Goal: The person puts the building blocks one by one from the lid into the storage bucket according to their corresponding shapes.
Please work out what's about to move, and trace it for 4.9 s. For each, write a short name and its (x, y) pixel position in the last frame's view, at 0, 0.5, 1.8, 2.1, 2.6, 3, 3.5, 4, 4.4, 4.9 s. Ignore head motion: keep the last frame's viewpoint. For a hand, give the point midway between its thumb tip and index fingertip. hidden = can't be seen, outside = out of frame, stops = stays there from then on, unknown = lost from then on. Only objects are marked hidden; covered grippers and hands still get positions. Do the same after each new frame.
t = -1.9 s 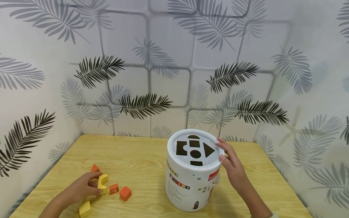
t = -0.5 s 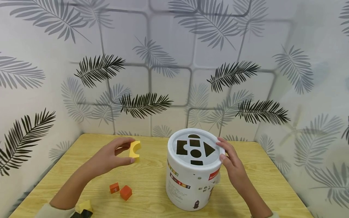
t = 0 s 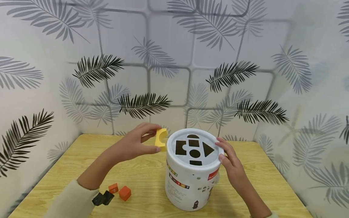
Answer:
yellow arch block: (160, 139) (179, 140) hidden hidden hidden hidden hidden hidden hidden hidden
orange printed rectangular block: (113, 188) (113, 188) (113, 188) (113, 188) (113, 188) (113, 188) (113, 189) (114, 188) (116, 182) (124, 163)
left hand: (163, 137) (180, 137) (172, 138) (152, 143) (127, 165) (118, 178) (118, 181) (119, 182) (122, 175) (129, 158)

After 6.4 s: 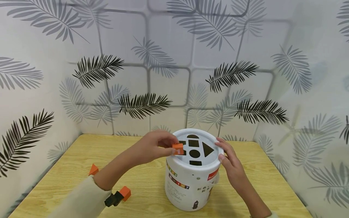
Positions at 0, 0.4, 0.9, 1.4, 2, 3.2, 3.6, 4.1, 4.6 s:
orange printed rectangular block: (178, 149) (191, 156) (195, 159) (195, 160) hidden hidden hidden hidden hidden
orange cube block: (125, 193) (125, 193) (125, 193) (125, 193) (125, 193) (125, 193) (126, 194) (128, 193) (133, 175)
left hand: (178, 146) (190, 152) (193, 153) (193, 154) (170, 147) (129, 183) (130, 186) (133, 185) (138, 168)

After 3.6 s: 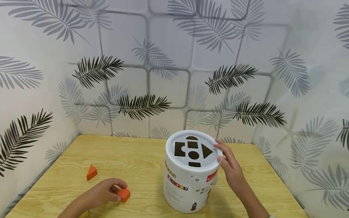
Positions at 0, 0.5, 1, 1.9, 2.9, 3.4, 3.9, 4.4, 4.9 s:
orange cube block: (124, 195) (127, 195) (132, 176) (164, 142) (193, 142) (193, 149) hidden hidden hidden
left hand: (128, 187) (131, 187) (137, 169) (166, 139) (192, 138) (191, 137) (170, 133) (131, 140) (105, 154)

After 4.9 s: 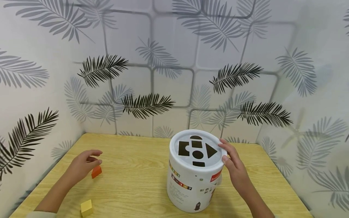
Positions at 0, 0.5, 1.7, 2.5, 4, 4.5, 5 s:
orange triangular block: (97, 172) (96, 171) (99, 168) (127, 148) (209, 142) (212, 144) (212, 147)
left hand: (110, 153) (105, 161) (107, 162) (132, 143) (205, 139) (209, 141) (209, 144)

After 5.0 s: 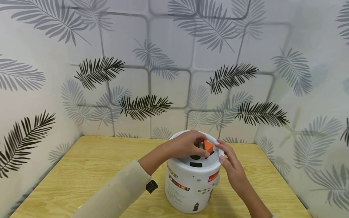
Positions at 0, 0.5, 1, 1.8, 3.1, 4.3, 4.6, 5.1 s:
yellow cube block: (84, 210) (84, 210) (84, 210) (84, 210) (88, 205) (137, 151) (163, 140) (188, 138)
left hand: (206, 145) (197, 140) (155, 141) (103, 182) (96, 194) (141, 147) (165, 138) (187, 135)

